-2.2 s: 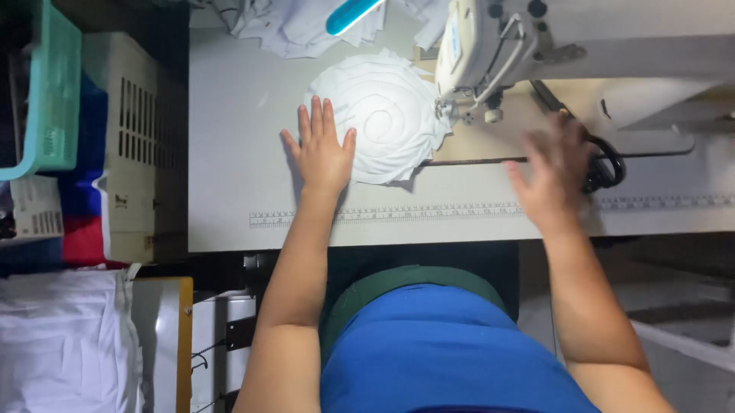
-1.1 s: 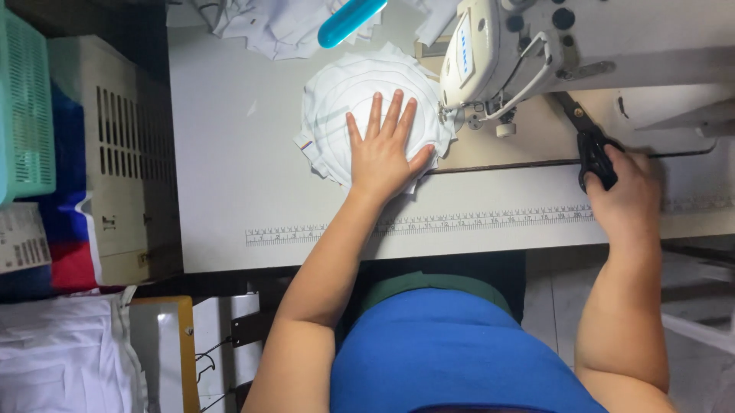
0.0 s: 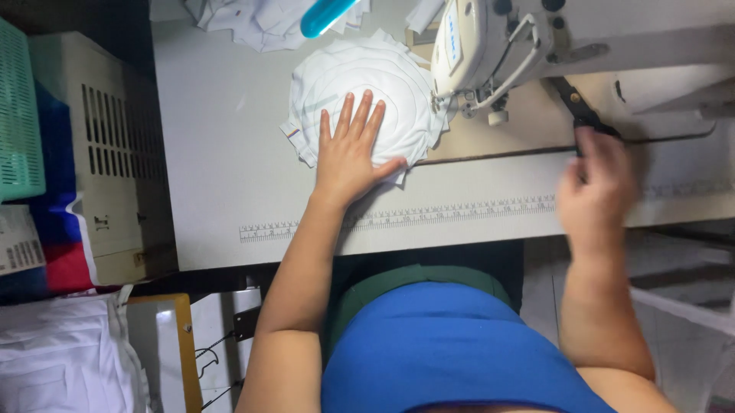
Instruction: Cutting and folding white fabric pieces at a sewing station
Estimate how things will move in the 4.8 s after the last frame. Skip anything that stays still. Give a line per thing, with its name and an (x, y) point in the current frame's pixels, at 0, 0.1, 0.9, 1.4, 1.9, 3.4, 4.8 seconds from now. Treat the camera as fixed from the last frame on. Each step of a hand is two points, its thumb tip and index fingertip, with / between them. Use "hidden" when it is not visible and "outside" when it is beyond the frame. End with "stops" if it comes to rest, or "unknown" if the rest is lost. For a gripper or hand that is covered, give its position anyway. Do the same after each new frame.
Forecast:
round white quilted fabric pad: (365, 108) (367, 110) (369, 102) (366, 99) (367, 98) (360, 98) (375, 141)
left hand: (403, 160)/(381, 103) (401, 155)/(383, 107) (376, 109)/(362, 63) (376, 108)/(362, 62) (376, 107)/(362, 60) (367, 109)/(345, 67) (418, 131)/(395, 85)
right hand: (583, 157)/(581, 133) (490, 178)/(479, 160) (360, 228)/(371, 170) (359, 228)/(370, 169) (360, 226)/(370, 167) (368, 221)/(377, 164) unknown

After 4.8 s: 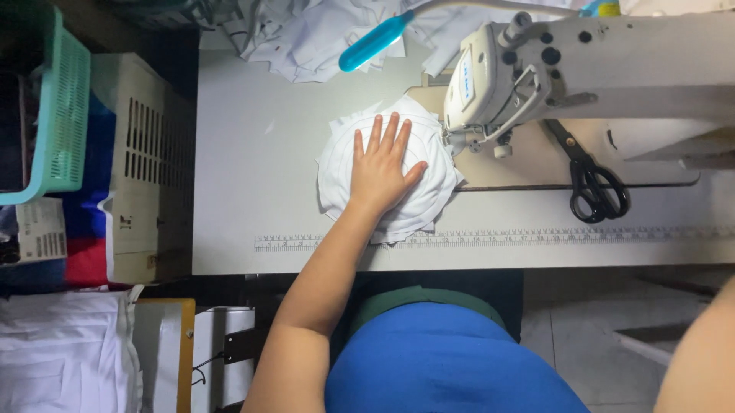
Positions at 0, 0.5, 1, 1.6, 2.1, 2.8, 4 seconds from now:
round white quilted fabric pad: (387, 170) (385, 171) (329, 183) (329, 191) (330, 191) (332, 188) (327, 213)
black tailor's scissors: (579, 157) (579, 157) (579, 157) (577, 172) (463, 236) (417, 205) (476, 210)
left hand: (426, 164)/(409, 123) (422, 164)/(405, 123) (371, 180)/(357, 136) (388, 158)/(387, 156) (389, 157)/(385, 153) (389, 156)/(384, 153) (340, 266)/(311, 217)

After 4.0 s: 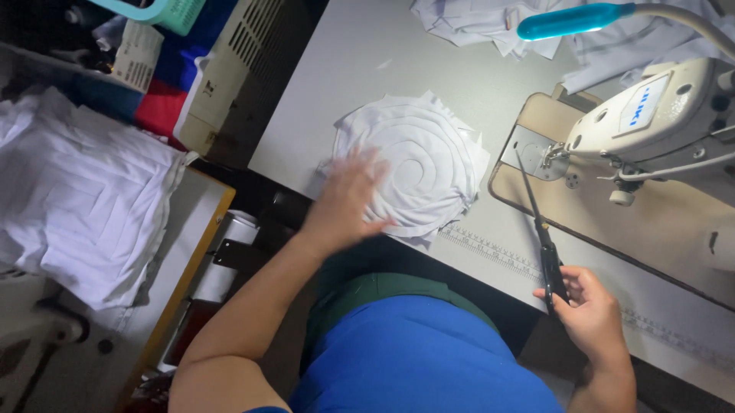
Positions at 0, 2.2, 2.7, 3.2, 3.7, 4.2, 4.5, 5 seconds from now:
round white quilted fabric pad: (409, 166) hidden hidden outside (399, 154) (400, 152) (401, 148) (415, 158)
black tailor's scissors: (544, 235) (533, 179) (530, 173) (510, 186) (524, 189) stops
right hand: (544, 292)/(554, 274) (530, 227)/(531, 225) (531, 224)/(535, 223) (515, 238)/(537, 214) (517, 241)/(540, 222) stops

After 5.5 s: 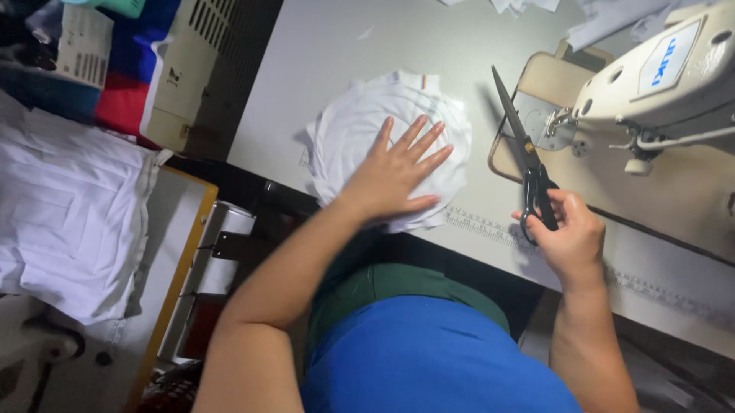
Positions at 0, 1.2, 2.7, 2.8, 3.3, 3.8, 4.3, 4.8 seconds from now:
round white quilted fabric pad: (388, 151) (380, 150) (383, 148) (384, 152) (383, 152) (382, 149) (436, 164) (424, 170)
black tailor's scissors: (531, 158) (503, 187) (506, 183) (508, 191) (543, 215) (517, 227) (520, 238) (552, 228)
left hand: (440, 199)/(449, 147) (439, 109)/(442, 112) (445, 100)/(450, 106) (445, 92)/(454, 97) (462, 82)/(477, 37) (449, 204)/(441, 143) (387, 129)/(402, 121) (394, 102)/(403, 99)
right hand: (524, 216)/(545, 196) (514, 249)/(536, 219) (516, 242)/(534, 215) (513, 254)/(536, 225) (533, 279)/(561, 255) (518, 292)/(532, 271) (525, 293)/(533, 277) (547, 300)/(568, 276)

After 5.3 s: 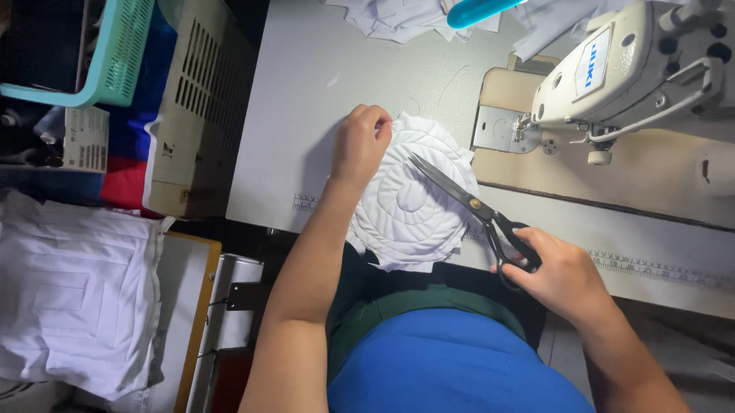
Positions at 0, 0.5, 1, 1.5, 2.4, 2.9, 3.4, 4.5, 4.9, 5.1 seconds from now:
black tailor's scissors: (479, 208) (459, 183) (461, 185) (448, 171) (532, 222) (489, 232) (488, 223) (527, 238) (641, 272) (647, 265)
left hand: (384, 127)/(387, 128) (391, 127)/(389, 125) (386, 118)/(384, 118) (380, 114)/(379, 116) (454, 132)/(459, 117) (452, 152)/(451, 151) (453, 154)/(451, 153) (446, 97)/(439, 101) (555, 323)/(586, 302) (546, 335)/(577, 300)
right hand: (505, 270)/(518, 235) (481, 236)/(495, 210) (479, 239)/(496, 210) (469, 224)/(482, 196) (533, 289)/(550, 261) (541, 275)/(497, 276) (536, 259)/(495, 264) (553, 298)/(536, 285) (658, 356)/(648, 313) (655, 348)/(657, 317)

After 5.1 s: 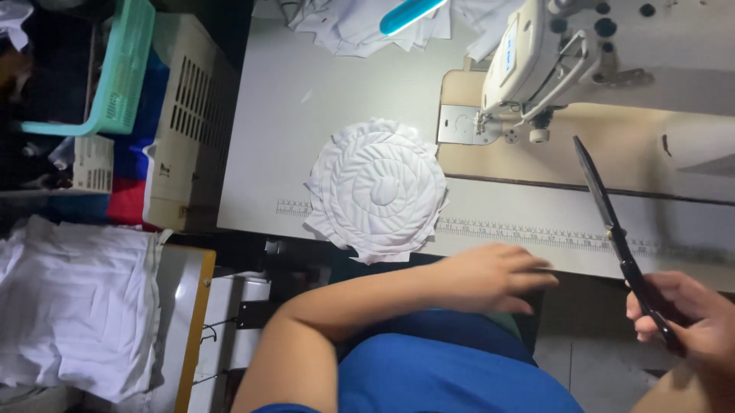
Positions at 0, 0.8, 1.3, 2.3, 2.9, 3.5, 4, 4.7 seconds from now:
round white quilted fabric pad: (377, 189) (381, 185) (378, 166) (375, 175) (371, 178) (377, 189) (375, 195) (372, 192)
black tailor's scissors: (617, 239) (574, 233) (551, 231) (531, 234) (524, 230) (491, 263) (474, 251) (473, 253)
left hand: (524, 315)/(550, 278) (355, 128)/(350, 112) (417, 187)/(418, 144) (415, 170)/(416, 138) (431, 186)/(421, 143) (440, 228)/(430, 184) (440, 233)/(430, 193) (438, 235)/(428, 193)
right hand: (633, 319)/(633, 289) (611, 304)/(606, 271) (587, 292)/(582, 269) (562, 295)/(561, 267) (551, 287)/(546, 262) (517, 329)/(513, 316) (492, 306)/(484, 292) (484, 309)/(485, 295)

